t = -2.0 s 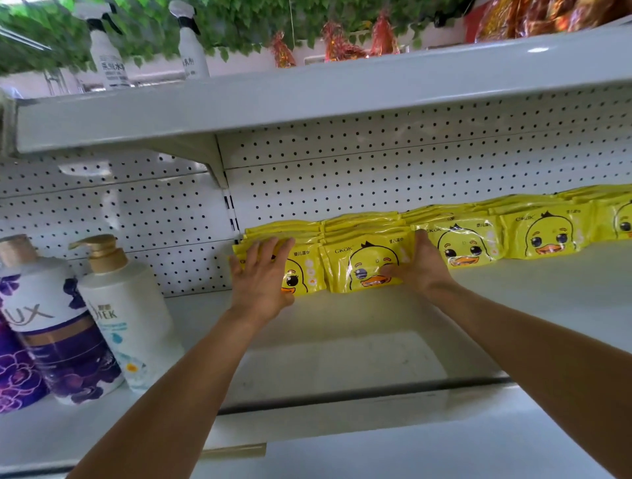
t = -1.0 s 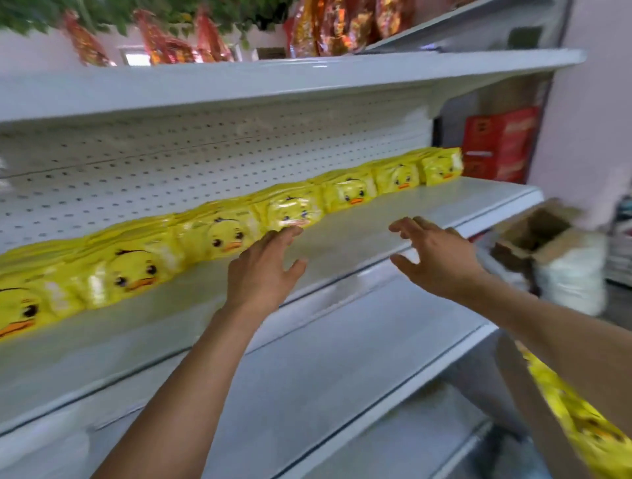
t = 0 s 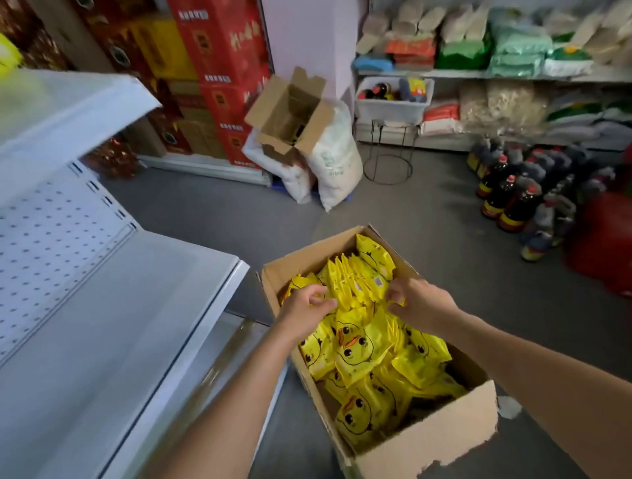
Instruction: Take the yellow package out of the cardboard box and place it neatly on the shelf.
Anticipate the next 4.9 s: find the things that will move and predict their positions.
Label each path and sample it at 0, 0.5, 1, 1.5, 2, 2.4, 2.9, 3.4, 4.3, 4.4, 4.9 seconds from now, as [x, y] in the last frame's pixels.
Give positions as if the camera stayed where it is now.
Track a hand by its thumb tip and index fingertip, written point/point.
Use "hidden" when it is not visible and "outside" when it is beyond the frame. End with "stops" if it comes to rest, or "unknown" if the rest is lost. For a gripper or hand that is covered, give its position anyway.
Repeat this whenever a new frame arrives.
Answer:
yellow duck wipes pack: [367, 278] [367, 278] [361, 274] [358, 266] [294, 346] outside hidden hidden hidden hidden hidden
yellow duck wipes pack: [334, 284] [334, 284] [323, 287] [295, 304] [239, 401] outside hidden hidden hidden hidden hidden
left hand: [338, 301]/[332, 292] [336, 274]/[330, 280] [314, 280]/[315, 283] [273, 291]/[278, 300] [217, 360]/[233, 357] outside unknown
right hand: [388, 302]/[385, 296] [350, 290]/[360, 280] [364, 271]/[362, 276] [379, 240]/[375, 243] [310, 281]/[323, 278] outside/[29, 454] unknown

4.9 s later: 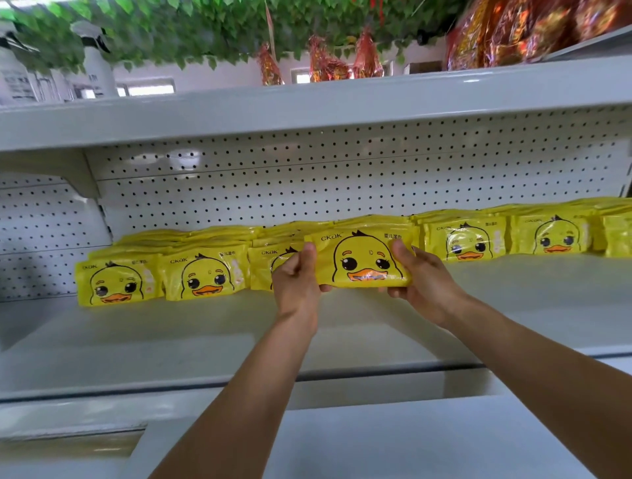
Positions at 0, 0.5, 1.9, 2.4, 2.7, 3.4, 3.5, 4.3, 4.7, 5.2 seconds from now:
yellow duck wipes pack: [360, 257] [384, 266] [352, 246] stops
left hand: [310, 244]/[322, 252] [301, 290]/[302, 233] outside/[626, 317] outside outside outside outside outside outside outside
right hand: [389, 241]/[382, 248] [391, 274]/[417, 254] outside outside outside outside outside outside outside outside

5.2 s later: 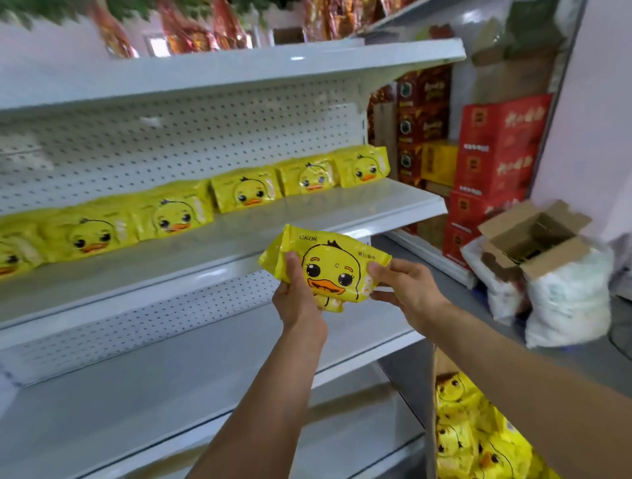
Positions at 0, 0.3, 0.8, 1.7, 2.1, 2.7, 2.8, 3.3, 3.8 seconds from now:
yellow duck wipes pack: [332, 267] [296, 237] [217, 213] [249, 198] [250, 195] stops
yellow duck wipes pack: [296, 272] [256, 267] [171, 249] [171, 208] [189, 204] [227, 177] [238, 178] [292, 186] [309, 180]
left hand: [295, 249]/[308, 262] [257, 239]/[264, 249] [166, 217]/[168, 219] [176, 210]/[128, 183] [193, 208]/[178, 200] [202, 166]/[200, 182] [208, 174]/[204, 187] [268, 184]/[262, 184] [256, 206]/[250, 167]
right hand: [370, 265]/[369, 274] [338, 214]/[336, 230] [259, 177]/[256, 198] [258, 198]/[278, 190] [257, 195]/[273, 190] [259, 173]/[256, 178] [273, 170]/[271, 178] [302, 195]/[315, 189] [320, 186]/[338, 171]

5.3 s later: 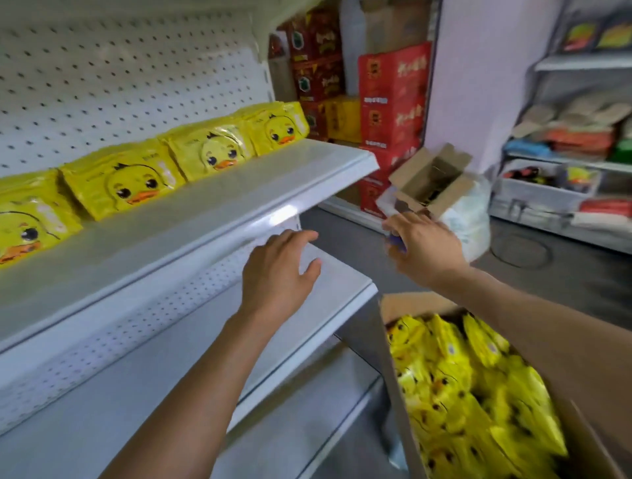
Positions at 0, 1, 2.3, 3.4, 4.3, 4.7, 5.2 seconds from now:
yellow duck wipes pack: hidden [523, 436] [517, 278] [478, 144] [301, 106] [294, 112] [323, 62]
yellow duck wipes pack: hidden [498, 454] [431, 309] [345, 213] [228, 147] [229, 143] [272, 133]
left hand: [318, 254]/[314, 230] [490, 444]/[508, 435] [433, 301]/[432, 303] [351, 182]/[344, 191] [197, 130]/[191, 151] [195, 121]/[190, 145] [226, 107]/[229, 133]
right hand: [388, 240]/[384, 222] [516, 431]/[489, 421] [455, 316]/[461, 309] [421, 154]/[413, 169] [299, 134]/[301, 122] [293, 137]/[302, 126] [293, 107]/[300, 121]

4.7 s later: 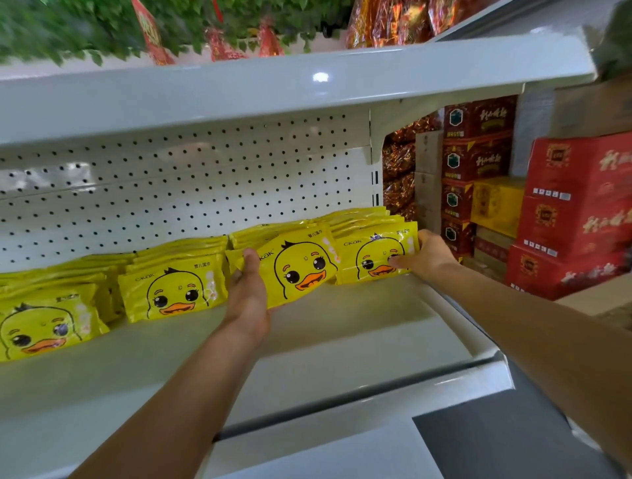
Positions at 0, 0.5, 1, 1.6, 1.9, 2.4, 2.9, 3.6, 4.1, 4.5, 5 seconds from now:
yellow duck wipes pack: [376, 255] [404, 239] [404, 239] [404, 239] [404, 239] hidden hidden hidden hidden hidden hidden
yellow duck wipes pack: [289, 267] [335, 275] [366, 278] [387, 269] [383, 263] [377, 256] stops
left hand: [248, 243]/[247, 258] [275, 241]/[287, 258] [302, 253]/[314, 263] [338, 246]/[342, 255] [333, 245]/[331, 253] [333, 285]/[321, 269] outside outside outside outside outside
right hand: [386, 263]/[406, 248] [379, 244]/[380, 271] [410, 246]/[392, 258] [397, 284]/[411, 260] [395, 278]/[409, 258] [439, 291]/[449, 261] outside outside outside outside outside

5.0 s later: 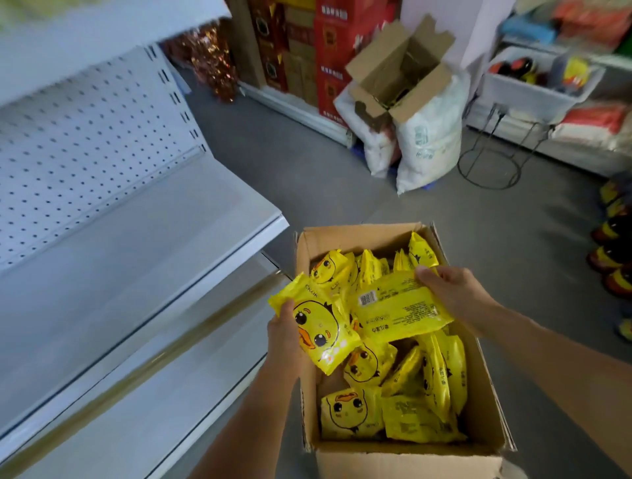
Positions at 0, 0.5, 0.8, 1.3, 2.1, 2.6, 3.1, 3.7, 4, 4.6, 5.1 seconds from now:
yellow duck wipes pack: [397, 306] [211, 462] outside hidden hidden hidden hidden hidden hidden hidden hidden
yellow duck wipes pack: [316, 324] [194, 432] outside hidden hidden hidden hidden hidden hidden hidden hidden
left hand: [296, 300]/[308, 308] [139, 403]/[222, 359] outside unknown
right hand: [415, 266]/[419, 290] [207, 458]/[215, 431] outside unknown

